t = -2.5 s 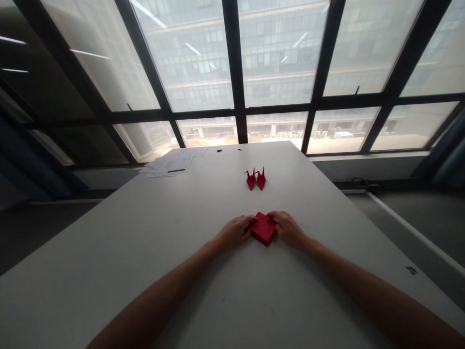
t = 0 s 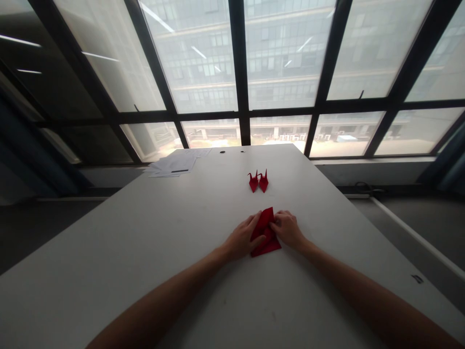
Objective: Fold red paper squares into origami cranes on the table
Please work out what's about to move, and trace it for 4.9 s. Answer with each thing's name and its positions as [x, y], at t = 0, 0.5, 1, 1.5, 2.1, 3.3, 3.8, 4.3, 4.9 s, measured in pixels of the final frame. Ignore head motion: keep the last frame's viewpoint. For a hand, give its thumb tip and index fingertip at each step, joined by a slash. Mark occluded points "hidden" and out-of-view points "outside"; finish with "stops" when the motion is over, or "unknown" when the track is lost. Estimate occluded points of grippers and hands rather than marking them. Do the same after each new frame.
partly folded red origami paper: [266, 233] [270, 232] [268, 231] [267, 228] [263, 232] [267, 231] [271, 223] [274, 220] [273, 220]
left hand: [265, 237]/[264, 211] [268, 251]/[276, 229] [263, 245]/[276, 235] [266, 254]/[274, 234] [259, 233]/[260, 217] [264, 249]/[269, 225] [261, 253]/[270, 231] [260, 233]/[266, 223] [263, 242]/[270, 235]
right hand: [271, 223]/[273, 225] [275, 219]/[274, 207] [273, 226]/[269, 213] [281, 217]/[278, 203] [271, 229]/[265, 217] [271, 227]/[265, 213] [279, 222]/[276, 208] [283, 219]/[282, 206] [283, 220]/[280, 205]

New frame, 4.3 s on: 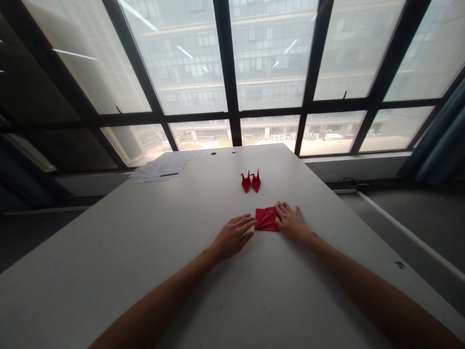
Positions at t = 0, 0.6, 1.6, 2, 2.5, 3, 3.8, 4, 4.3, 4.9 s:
partly folded red origami paper: [267, 219] [267, 220] [264, 227] [261, 225] [261, 226] [261, 225] [259, 225] stops
left hand: [254, 234]/[260, 222] [258, 242]/[264, 235] [258, 242]/[264, 229] [259, 247]/[262, 221] [259, 244]/[265, 228] [258, 247]/[263, 224] [258, 246]/[262, 224] [258, 246]/[261, 223] [257, 242]/[263, 228] [255, 238]/[260, 238]
right hand: [277, 218]/[275, 205] [276, 219]/[274, 204] [275, 216]/[269, 213] [271, 228]/[266, 213] [270, 224]/[267, 214] [268, 221]/[264, 215] [275, 213]/[272, 213] [274, 214]/[272, 213] [277, 211]/[273, 210] [278, 229]/[259, 219]

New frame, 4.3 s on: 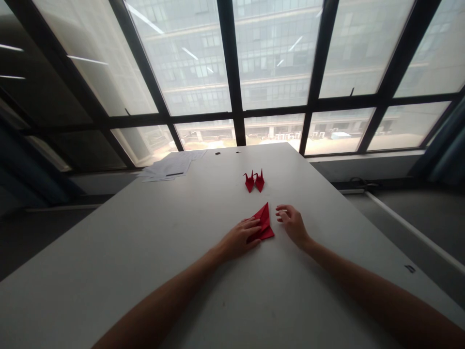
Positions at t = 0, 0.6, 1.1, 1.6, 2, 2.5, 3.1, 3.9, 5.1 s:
left hand: [260, 241]/[266, 228] [259, 237]/[264, 238] [248, 222]/[248, 228] [250, 222]/[252, 213] [259, 237]/[266, 226] [260, 236]/[264, 225] [262, 241]/[265, 224] [262, 240]/[265, 229] [248, 236]/[262, 223]
right hand: [280, 210]/[277, 210] [282, 229]/[262, 219] [270, 220]/[268, 220] [273, 218]/[270, 218] [273, 220]/[269, 220] [268, 229]/[259, 220] stops

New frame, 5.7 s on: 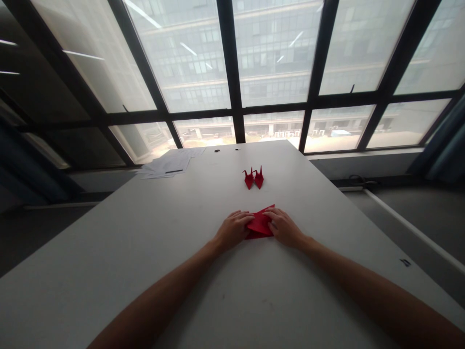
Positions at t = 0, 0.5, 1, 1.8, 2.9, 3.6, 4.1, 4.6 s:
left hand: [248, 227]/[257, 219] [247, 223]/[254, 219] [249, 221]/[253, 220] [249, 222]/[253, 220] [253, 220]/[256, 223] [265, 242]/[261, 240] [260, 240]/[254, 244] [262, 233]/[263, 212]
right hand: [271, 223]/[261, 215] [262, 230]/[261, 223] [268, 226]/[261, 223] [267, 222]/[266, 229] [263, 231]/[262, 229] [267, 219]/[271, 227] [268, 217]/[275, 226] [270, 217]/[272, 225]

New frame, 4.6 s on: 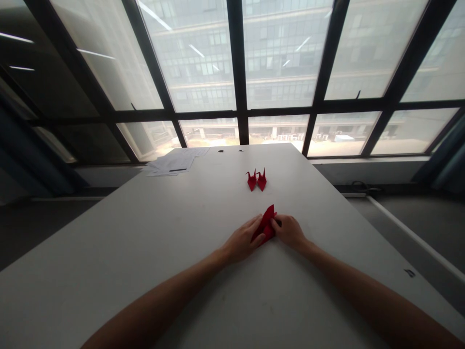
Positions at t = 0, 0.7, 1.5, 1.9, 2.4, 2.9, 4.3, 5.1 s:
left hand: [263, 236]/[266, 215] [266, 244]/[274, 227] [265, 245]/[271, 227] [258, 227]/[262, 234] [267, 249]/[275, 231] [262, 236]/[269, 227] [258, 235]/[263, 223] [255, 227]/[258, 227]
right hand: [272, 220]/[274, 228] [269, 227]/[262, 216] [277, 222]/[281, 209] [276, 222]/[281, 208] [279, 221]/[281, 208] [273, 222]/[275, 210] [268, 229]/[264, 214] [268, 228]/[263, 217]

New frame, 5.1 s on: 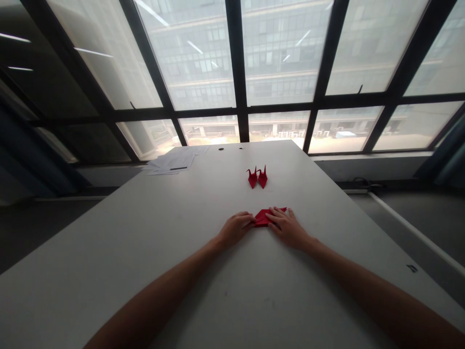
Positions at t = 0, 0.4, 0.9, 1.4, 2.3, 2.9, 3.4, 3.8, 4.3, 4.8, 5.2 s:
partly folded red origami paper: [264, 218] [264, 217] [264, 214] [265, 212] [269, 214] [265, 219] [263, 221] [266, 220] [260, 219] [264, 221] [267, 228]
left hand: [256, 224]/[259, 223] [251, 220]/[259, 222] [251, 224]/[260, 224] [250, 226]/[261, 226] [260, 233]/[266, 232] [257, 227]/[259, 227] [252, 222]/[262, 218] [263, 236]/[269, 220] [249, 235]/[252, 215] [265, 239]/[267, 221] [260, 234]/[266, 227]
right hand: [269, 225]/[264, 214] [273, 222]/[266, 223] [269, 227]/[263, 227] [269, 225]/[266, 227] [275, 214]/[275, 204] [276, 214]/[273, 213] [270, 219]/[269, 221] [271, 221]/[266, 221] [264, 233]/[260, 215] [262, 233]/[264, 223] [267, 221]/[268, 232]

